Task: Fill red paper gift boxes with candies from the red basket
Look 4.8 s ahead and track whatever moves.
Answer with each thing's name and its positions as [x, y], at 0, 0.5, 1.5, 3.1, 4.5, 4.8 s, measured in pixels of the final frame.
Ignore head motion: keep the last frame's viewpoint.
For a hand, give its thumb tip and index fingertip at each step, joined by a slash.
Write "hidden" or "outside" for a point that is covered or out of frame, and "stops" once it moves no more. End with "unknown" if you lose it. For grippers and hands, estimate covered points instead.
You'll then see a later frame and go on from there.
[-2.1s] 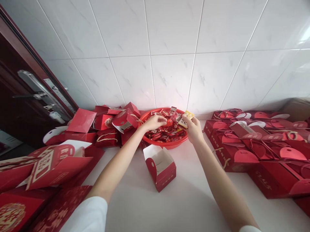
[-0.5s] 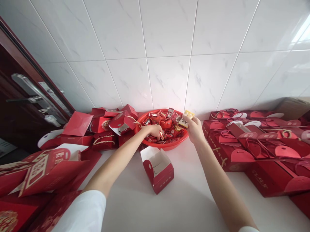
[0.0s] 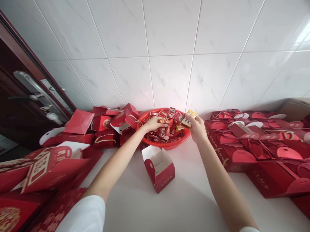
small red gift box with rounded flaps: [159, 168] [159, 168] [159, 168] [172, 180] [172, 171] [173, 171]
handful of yellow and red wrapped candies: [187, 119] [187, 120] [182, 121] [176, 140] [168, 162] [173, 171]
left hand: [169, 126]/[165, 125] [165, 130]/[165, 124] [168, 125]/[169, 119] [159, 177]/[169, 162] [160, 168]/[169, 155] [160, 167]/[171, 148]
right hand: [185, 113]/[185, 115] [184, 114]/[184, 115] [179, 116]/[177, 117] [173, 142]/[178, 145] [168, 161]/[161, 160] [174, 159]/[168, 162]

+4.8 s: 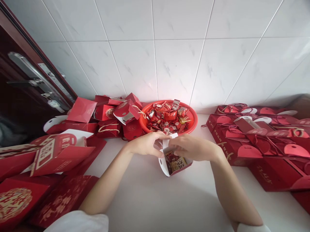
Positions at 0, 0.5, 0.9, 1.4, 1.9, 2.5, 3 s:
left hand: [164, 158]/[175, 139] [164, 158]/[174, 139] [164, 158]/[174, 139] [163, 158]/[173, 139] [163, 157]/[174, 139] [173, 150]/[179, 137] [177, 162]/[180, 145]
right hand: [178, 151]/[172, 153] [176, 160]/[178, 162] [176, 159]/[176, 160] [176, 161]/[177, 163] [179, 150]/[175, 153] [186, 161]/[184, 153] [187, 156]/[185, 150]

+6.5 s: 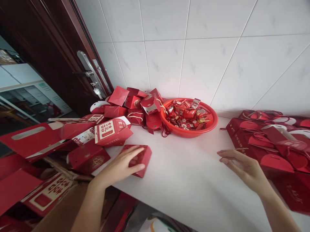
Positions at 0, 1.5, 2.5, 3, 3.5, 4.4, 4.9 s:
red floral paper gift bag: [136, 160] [196, 159] [211, 178] [196, 147] [194, 149] stops
left hand: [138, 162]/[139, 147] [195, 180]/[206, 172] [213, 179]/[217, 172] [202, 142]/[202, 135] [200, 137]/[199, 136] [196, 139]/[196, 138] [195, 124]/[197, 125]
right hand: [222, 159]/[220, 157] [203, 159]/[195, 151] [206, 164]/[196, 163] [221, 155]/[217, 140] [211, 143]/[204, 136] [209, 136]/[206, 142] [211, 119]/[208, 123]

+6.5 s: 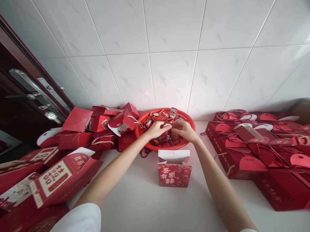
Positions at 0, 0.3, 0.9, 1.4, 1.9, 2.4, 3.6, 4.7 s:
handful of red and silver wrapped candies: [173, 126] [171, 128] [180, 123] [178, 123] [179, 123] [179, 122] [186, 119] [184, 119]
left hand: [173, 126]/[165, 131] [172, 122]/[167, 132] [166, 142]/[172, 136] [165, 146]/[167, 139] [170, 147]/[168, 142] [174, 146]/[177, 141] [168, 119]/[170, 116] [172, 139]/[170, 139]
right hand: [171, 130]/[171, 127] [169, 129]/[173, 130] [179, 120]/[178, 119] [175, 122]/[181, 125] [175, 122]/[180, 126] [176, 122]/[180, 125] [183, 117]/[184, 119] [181, 117]/[182, 119]

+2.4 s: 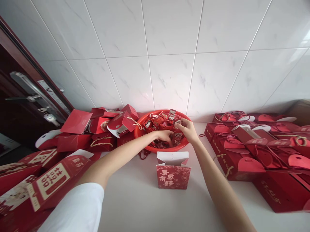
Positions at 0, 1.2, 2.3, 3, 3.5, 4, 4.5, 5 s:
handful of red and silver wrapped candies: [178, 124] [184, 120] [183, 121] [182, 121] [182, 121] [181, 121] [181, 121] [177, 123]
left hand: [173, 148]/[176, 143] [167, 121]/[169, 117] [171, 141]/[169, 141] [170, 126]/[173, 121] [160, 122]/[168, 122] [162, 119]/[168, 122] [162, 122]/[169, 120] [170, 121]/[172, 114]
right hand: [175, 123]/[179, 127] [181, 118]/[183, 121] [180, 118]/[180, 120] [179, 119]/[180, 120] [179, 118]/[180, 122] [178, 119]/[179, 121] [178, 120]/[178, 121] [174, 122]/[174, 124]

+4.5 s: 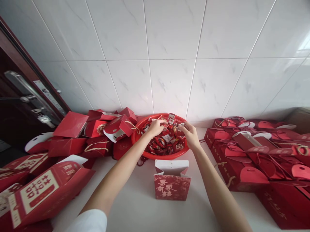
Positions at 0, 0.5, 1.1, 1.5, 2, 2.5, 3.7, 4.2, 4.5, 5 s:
left hand: [161, 126]/[168, 125] [169, 126]/[171, 118] [168, 126]/[171, 121] [165, 133]/[169, 134] [171, 150]/[165, 146] [165, 156]/[166, 155] [175, 135]/[166, 134] [173, 126]/[175, 127] [175, 125]/[176, 122] [176, 152]/[181, 148]
right hand: [178, 125]/[178, 127] [174, 128]/[174, 129] [173, 128]/[175, 131] [178, 126]/[179, 128] [178, 126]/[180, 128] [178, 126]/[180, 128] [182, 125]/[182, 125] [183, 124]/[181, 125] [179, 124]/[178, 125] [186, 122]/[186, 123]

